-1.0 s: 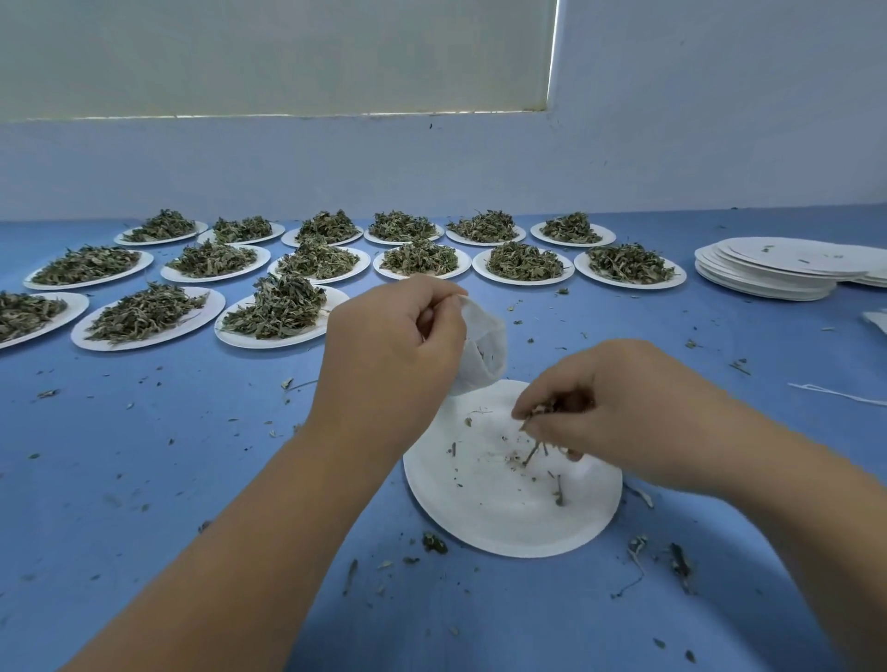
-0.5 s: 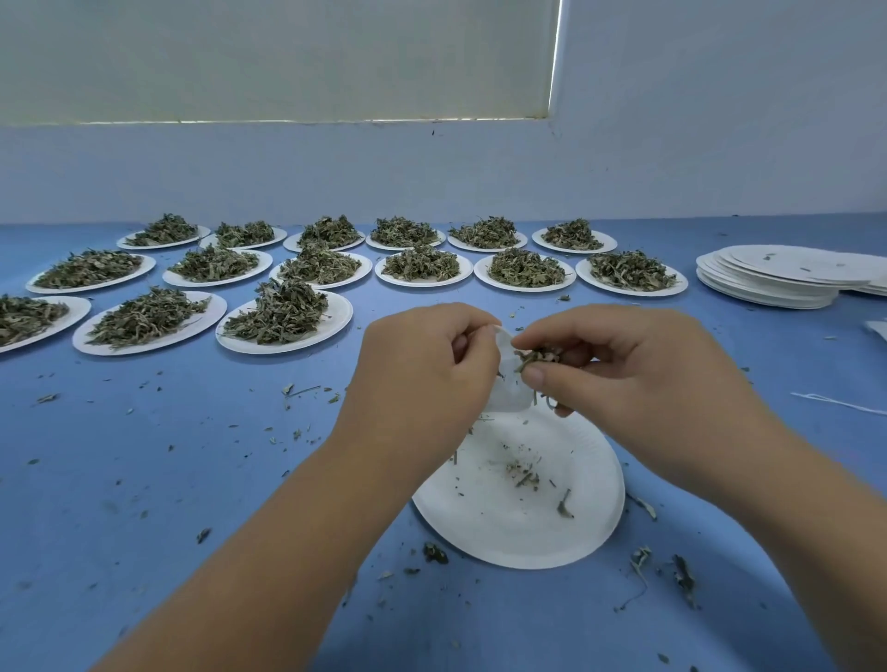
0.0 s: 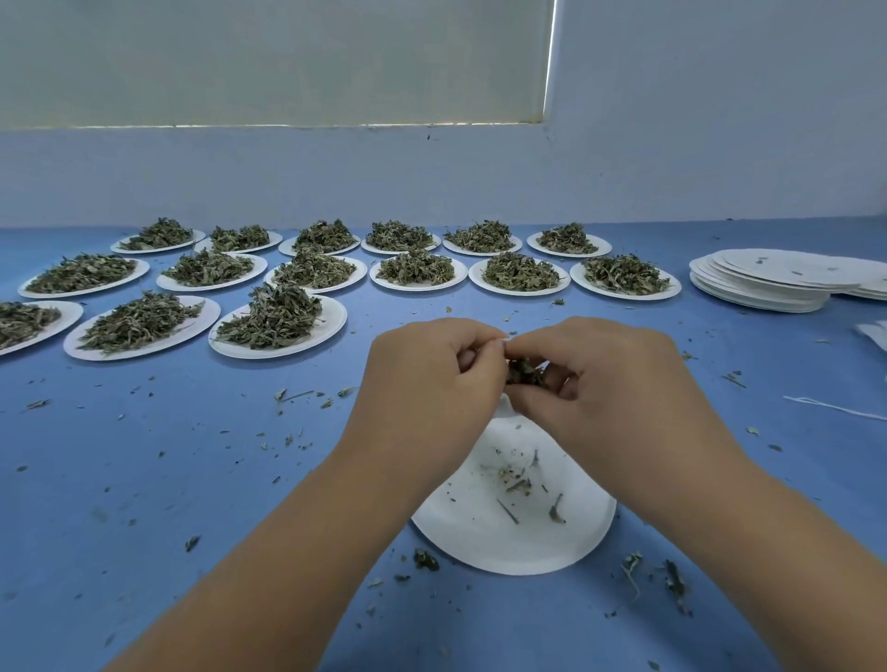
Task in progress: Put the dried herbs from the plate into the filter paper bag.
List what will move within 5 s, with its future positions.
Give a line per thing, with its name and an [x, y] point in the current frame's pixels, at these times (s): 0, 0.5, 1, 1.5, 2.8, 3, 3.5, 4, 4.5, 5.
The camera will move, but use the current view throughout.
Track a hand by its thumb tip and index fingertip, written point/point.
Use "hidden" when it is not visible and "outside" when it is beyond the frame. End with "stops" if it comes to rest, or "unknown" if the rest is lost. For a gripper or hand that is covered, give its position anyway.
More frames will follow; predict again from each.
white filter paper bag: [504, 394] [506, 395] [497, 376] [479, 368] [487, 368] [500, 380] [512, 382] [533, 395] [463, 351] [56, 361]
pinch of dried herbs: [524, 371] [506, 381] [498, 375] [482, 363] [488, 366] [500, 377] hidden hidden hidden hidden
left hand: [493, 342]/[530, 349] [498, 341]/[525, 352] [482, 327]/[505, 337] [463, 316]/[490, 327] [474, 322]/[496, 339] [491, 333]/[513, 346] [500, 336]/[524, 342] [535, 351]/[562, 361] [446, 292]/[475, 293] outside
right hand: [503, 389]/[481, 363] [509, 375]/[487, 372] [515, 377]/[520, 378] [549, 448]/[522, 403] [535, 471]/[544, 488] [533, 391]/[532, 397] [499, 375]/[524, 349] [502, 374]/[500, 379] [479, 375]/[470, 292] outside

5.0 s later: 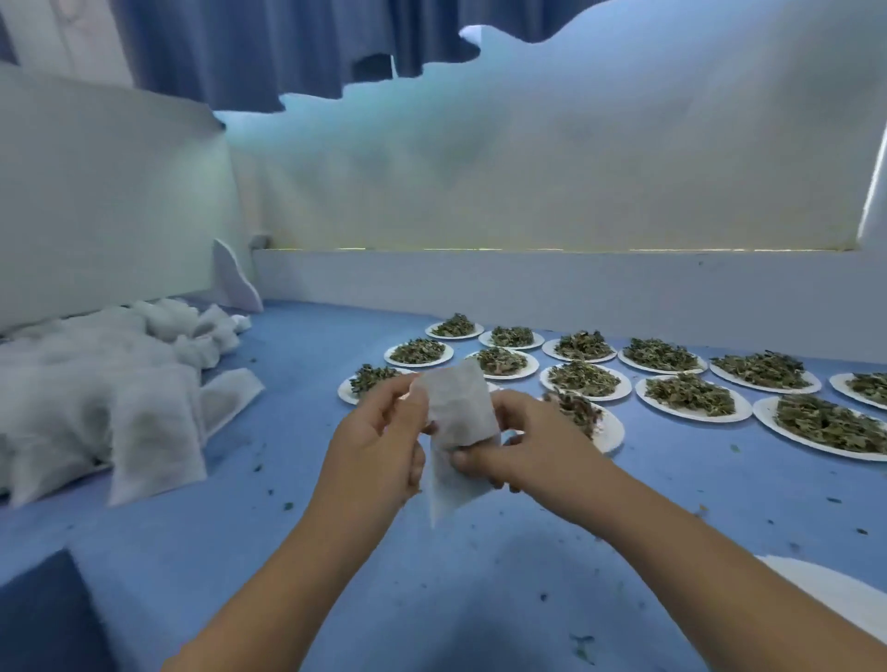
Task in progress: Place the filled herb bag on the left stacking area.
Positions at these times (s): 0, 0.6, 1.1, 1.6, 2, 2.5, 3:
white filter paper bag: [457, 430] [151, 438] [173, 430] [173, 430] hidden hidden hidden
white paper plate with herb crumbs: [832, 596] [832, 596] [832, 596] [832, 596] [832, 596] outside outside
left hand: [419, 393]/[443, 389] [105, 482]/[107, 454] [77, 470]/[68, 428] [548, 457]/[566, 464] [742, 580]/[721, 548] outside/[879, 466] [882, 514]/[886, 504]
right hand: [454, 454]/[461, 423] [125, 470]/[142, 452] [264, 459]/[257, 460] [599, 462]/[586, 462] outside outside outside

